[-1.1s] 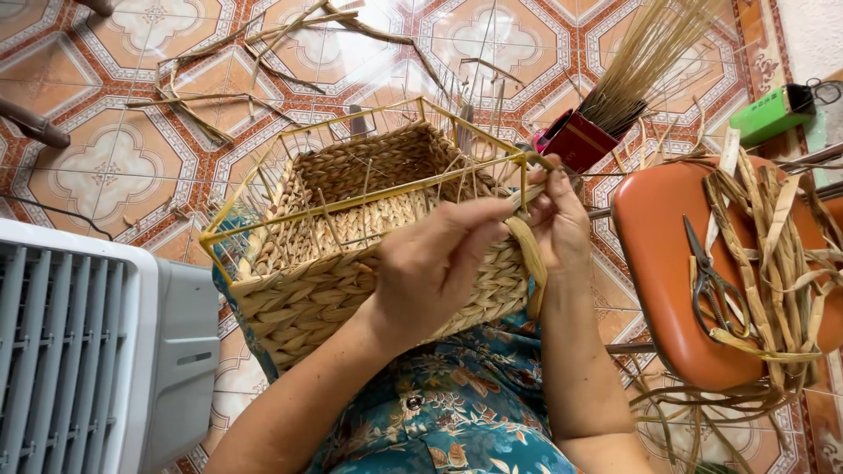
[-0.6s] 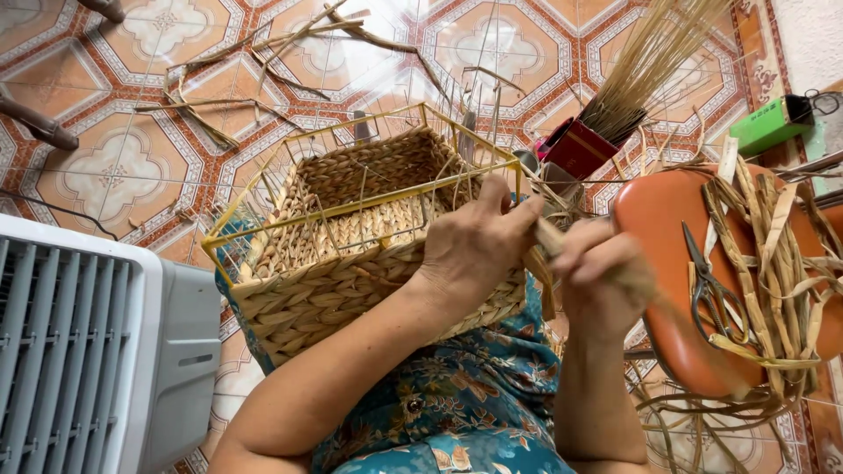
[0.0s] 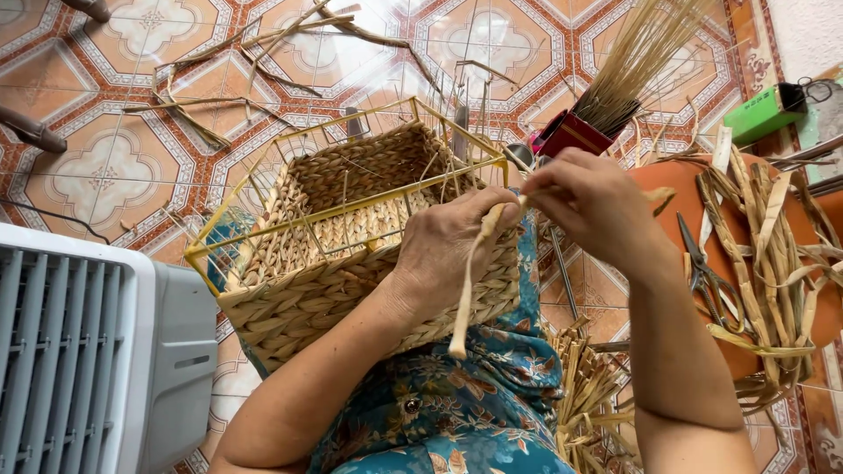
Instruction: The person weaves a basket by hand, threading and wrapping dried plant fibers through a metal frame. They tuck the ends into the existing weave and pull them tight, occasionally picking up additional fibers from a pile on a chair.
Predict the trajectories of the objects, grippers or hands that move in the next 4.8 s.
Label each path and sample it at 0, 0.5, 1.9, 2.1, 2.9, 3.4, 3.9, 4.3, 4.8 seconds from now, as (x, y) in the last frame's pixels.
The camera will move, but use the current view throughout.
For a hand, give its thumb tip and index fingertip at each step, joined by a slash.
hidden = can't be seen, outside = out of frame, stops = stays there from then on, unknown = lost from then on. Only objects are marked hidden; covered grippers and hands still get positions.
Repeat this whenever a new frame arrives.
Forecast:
woven basket with yellow metal frame: (358, 240) (361, 238) (358, 243) (360, 246) (362, 250) (366, 255) (373, 252) (379, 242) (371, 234)
pale dried fiber strand: (470, 276) (468, 272) (524, 318) (539, 324) (552, 327) (556, 325) (567, 319) (595, 316) (608, 264)
long tan dried fiber strand: (652, 198) (522, 144) hidden (497, 139) (510, 146) (505, 193) (490, 232) (442, 256) (408, 329)
left hand: (514, 215)/(515, 211) (489, 216)/(501, 179) (502, 200)/(488, 191) (505, 210)/(491, 198) (504, 219)/(492, 215) (518, 244)/(485, 225) (475, 259)/(470, 248) (424, 311)/(430, 308) (261, 416)/(303, 429)
right hand: (530, 201)/(532, 189) (508, 183)/(513, 176) (504, 229)/(508, 192) (504, 230)/(516, 201) (506, 233)/(524, 216) (513, 236)/(516, 220) (514, 237)/(524, 224) (530, 230)/(531, 219) (519, 215)/(516, 199)

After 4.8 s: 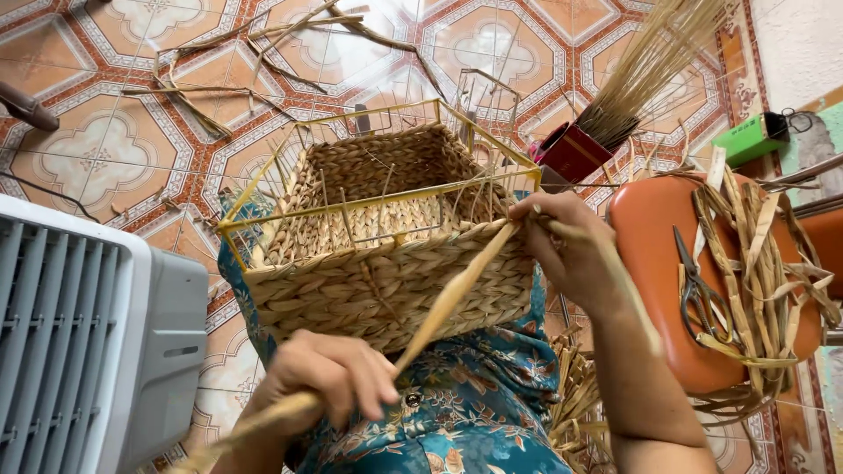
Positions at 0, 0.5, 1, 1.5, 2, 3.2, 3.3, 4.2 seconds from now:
pale dried fiber strand: (616, 270) (446, 219) (436, 265) hidden hidden (490, 269) (495, 256) (489, 234)
long tan dried fiber strand: (428, 323) (464, 335) (512, 340) (503, 350) (393, 235) (316, 271) (309, 302) (353, 379)
left hand: (285, 402)/(320, 419) (497, 241)/(499, 234) (527, 258)/(522, 247) (494, 256)/(474, 226) (434, 225)/(450, 258) (429, 256)/(420, 243) (456, 270)/(437, 235) (479, 231)/(480, 200)
right hand: (531, 219)/(530, 204) (515, 231)/(519, 215) (517, 213)/(511, 206) (526, 203)/(528, 194) (497, 233)/(494, 211) (509, 212)/(510, 207) (507, 205)/(511, 198) (498, 225)/(498, 215)

